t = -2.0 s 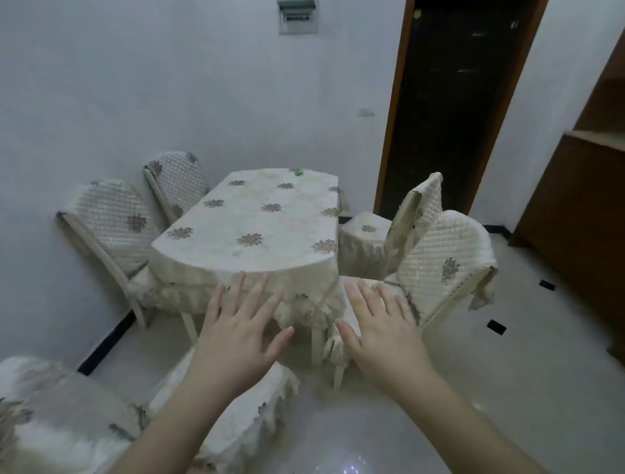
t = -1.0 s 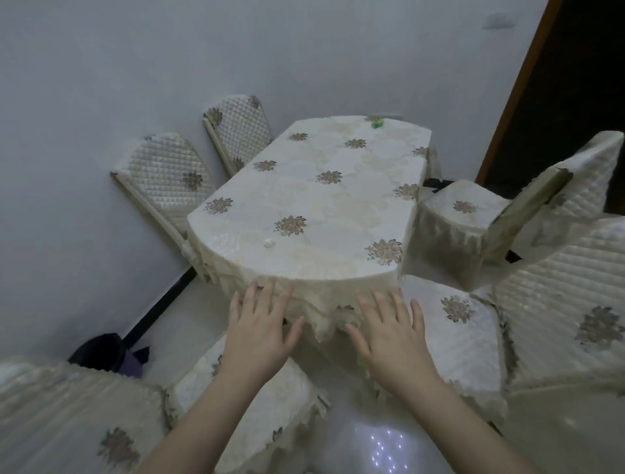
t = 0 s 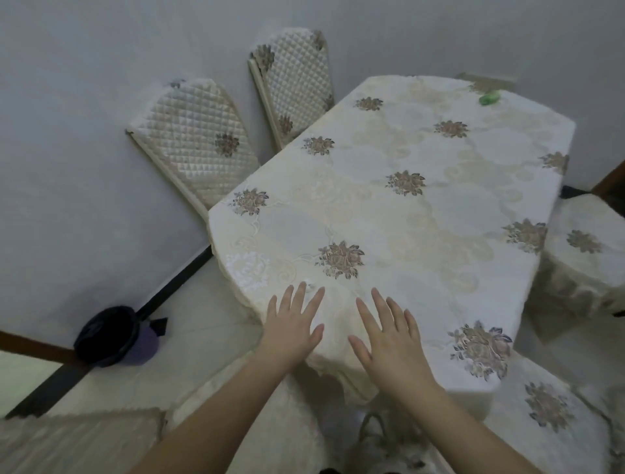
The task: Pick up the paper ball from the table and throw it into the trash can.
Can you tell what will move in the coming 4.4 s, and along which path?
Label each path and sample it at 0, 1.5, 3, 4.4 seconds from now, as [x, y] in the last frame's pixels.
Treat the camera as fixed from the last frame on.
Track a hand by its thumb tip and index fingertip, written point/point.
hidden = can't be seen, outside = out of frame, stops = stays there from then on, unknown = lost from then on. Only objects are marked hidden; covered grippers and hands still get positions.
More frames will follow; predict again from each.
white crumpled paper ball: [311, 287] [276, 354] hidden hidden
left hand: [321, 323]/[319, 291] [283, 358]/[284, 353] unknown
right hand: [355, 329]/[363, 309] [351, 374]/[366, 338] unknown

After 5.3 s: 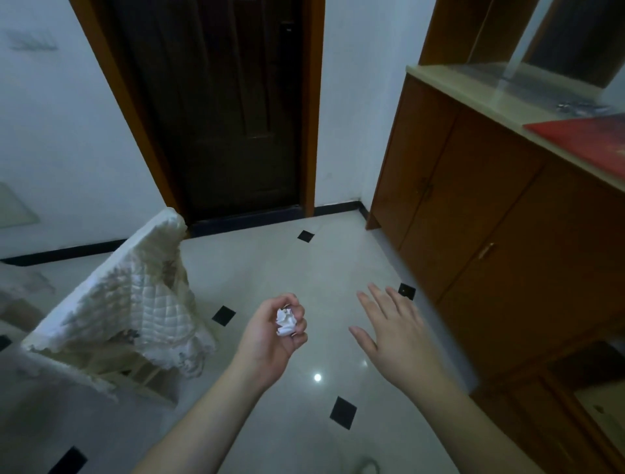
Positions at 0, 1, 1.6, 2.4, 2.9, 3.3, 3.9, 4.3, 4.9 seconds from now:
white crumpled paper ball: [286, 322] [240, 179] [168, 137] [135, 113] [86, 118] [25, 130] outside outside outside
left hand: [296, 304]/[295, 306] [240, 169]/[241, 170] [168, 129]/[169, 129] [133, 108]/[133, 107] [80, 112]/[81, 112] [18, 125]/[19, 123] outside outside outside
right hand: [351, 320]/[359, 286] [270, 176]/[268, 160] [203, 141]/[198, 131] [167, 112]/[156, 107] [112, 114]/[107, 116] [58, 126]/[50, 128] outside outside outside

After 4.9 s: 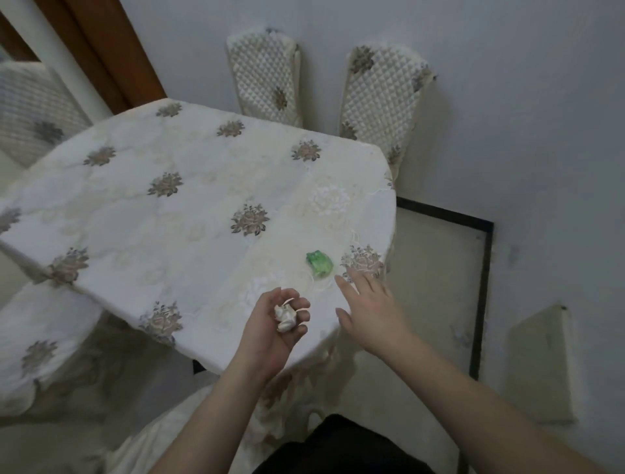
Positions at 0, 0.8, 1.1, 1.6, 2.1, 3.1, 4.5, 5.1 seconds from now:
white crumpled paper ball: [285, 317] [275, 263] [272, 267] [278, 265] [275, 268] [467, 285] [496, 229] [473, 266]
green crumpled wrapper: [319, 263] [319, 263] [319, 263] hidden hidden hidden [529, 293] [490, 317]
left hand: [290, 292]/[295, 297] [278, 246]/[281, 247] [274, 252]/[276, 252] [283, 247]/[283, 252] [281, 250]/[282, 253] [485, 276]/[484, 279] [504, 225]/[510, 225] [478, 263]/[482, 263]
right hand: [338, 307]/[339, 273] [302, 272]/[299, 253] [300, 274]/[298, 252] [313, 253]/[301, 248] [337, 244]/[334, 260] [533, 308]/[542, 331] [529, 281]/[524, 282] [481, 312]/[488, 314]

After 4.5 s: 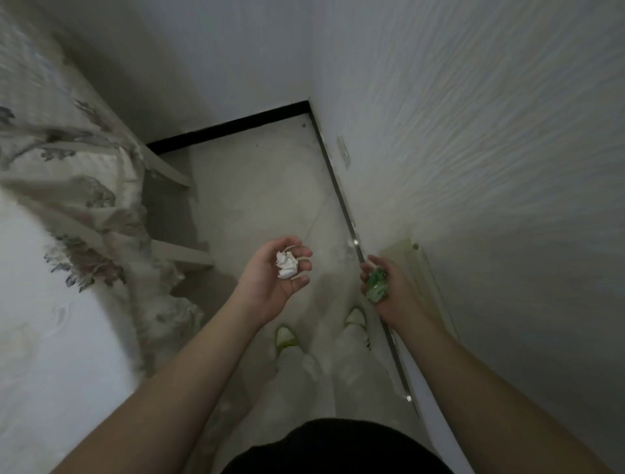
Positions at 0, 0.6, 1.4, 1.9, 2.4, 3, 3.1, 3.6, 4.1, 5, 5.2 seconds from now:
white crumpled paper ball: [286, 264] [306, 236] [300, 249] [300, 258] [312, 267] [211, 321] [183, 347] [13, 462] outside outside hidden
green crumpled wrapper: [377, 285] [355, 258] hidden hidden [344, 256] [309, 270] [299, 274] [198, 316] outside outside outside
translucent plastic bag: [344, 252] [344, 252] [333, 251] [338, 256] [333, 257] [335, 264] [308, 268] [169, 291] outside outside outside
left hand: [295, 241]/[300, 245] [309, 225]/[313, 224] [304, 241]/[305, 241] [302, 249]/[303, 250] [313, 255]/[315, 255] [214, 285]/[215, 291] [189, 306]/[188, 317] [0, 416]/[13, 425] outside outside unknown
right hand: [370, 259]/[365, 259] [345, 256]/[353, 249] [338, 256]/[339, 243] [344, 259]/[344, 255] [333, 265]/[336, 251] [329, 253]/[325, 260] [307, 254]/[293, 257] [143, 295]/[132, 267] outside outside outside

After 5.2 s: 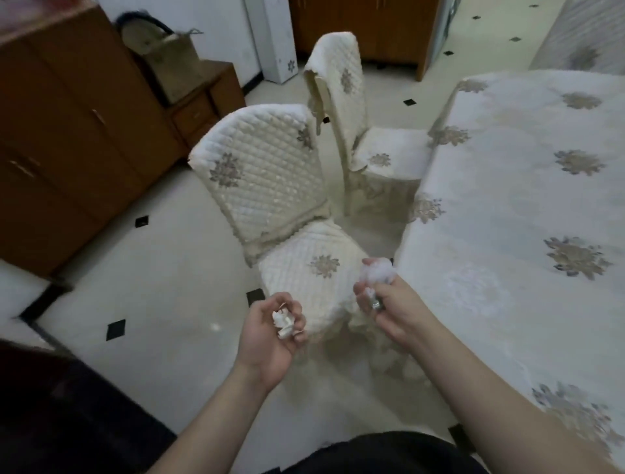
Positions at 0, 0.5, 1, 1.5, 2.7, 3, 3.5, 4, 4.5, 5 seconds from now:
white crumpled paper ball: [283, 323] [212, 273] [131, 258] [49, 233] [54, 112] [71, 82] [164, 58] [214, 36] [246, 7] outside
green crumpled wrapper: [376, 304] hidden hidden hidden hidden hidden hidden hidden [262, 17] [316, 2]
translucent plastic bag: [378, 278] [276, 239] [193, 195] [103, 207] [102, 101] [112, 80] [194, 64] [236, 34] [265, 13] outside
left hand: [287, 303]/[291, 303] [213, 258]/[218, 257] [128, 244]/[131, 242] [48, 223]/[52, 220] [55, 105]/[56, 104] [73, 74]/[77, 76] [169, 54]/[168, 51] [218, 30]/[219, 28] [248, 2]/[253, 4] outside
right hand: [362, 294]/[363, 264] [265, 209]/[274, 227] [177, 189]/[176, 202] [93, 194]/[89, 197] [99, 94]/[99, 95] [110, 72]/[111, 74] [197, 56]/[196, 58] [239, 27]/[239, 29] [270, 7]/[268, 9] outside

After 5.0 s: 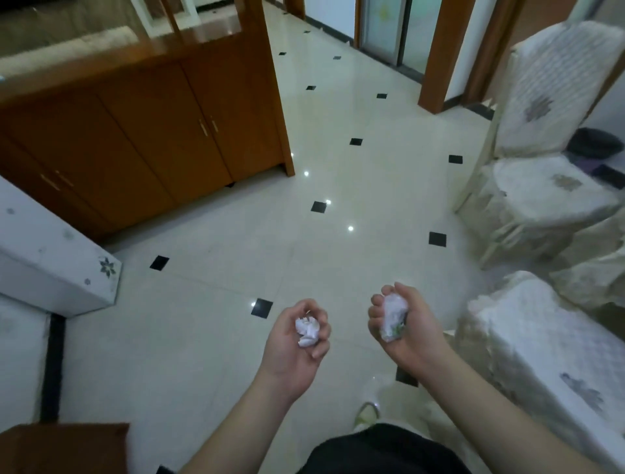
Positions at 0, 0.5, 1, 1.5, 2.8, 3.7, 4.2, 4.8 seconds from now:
white crumpled paper ball: [308, 330] [299, 183] [340, 102] [406, 51] outside outside outside outside
green crumpled wrapper: [395, 330] [355, 187] [386, 107] [439, 68] [489, 13] outside outside outside
translucent plastic bag: [394, 314] [353, 179] [386, 102] [441, 62] [491, 10] outside outside outside
left hand: [315, 310]/[317, 311] [308, 171]/[305, 172] [350, 93]/[347, 97] [414, 42]/[413, 46] outside outside outside outside
right hand: [386, 287]/[384, 294] [348, 160]/[348, 168] [387, 83]/[388, 97] [443, 53]/[441, 56] [495, 3]/[493, 5] outside outside outside

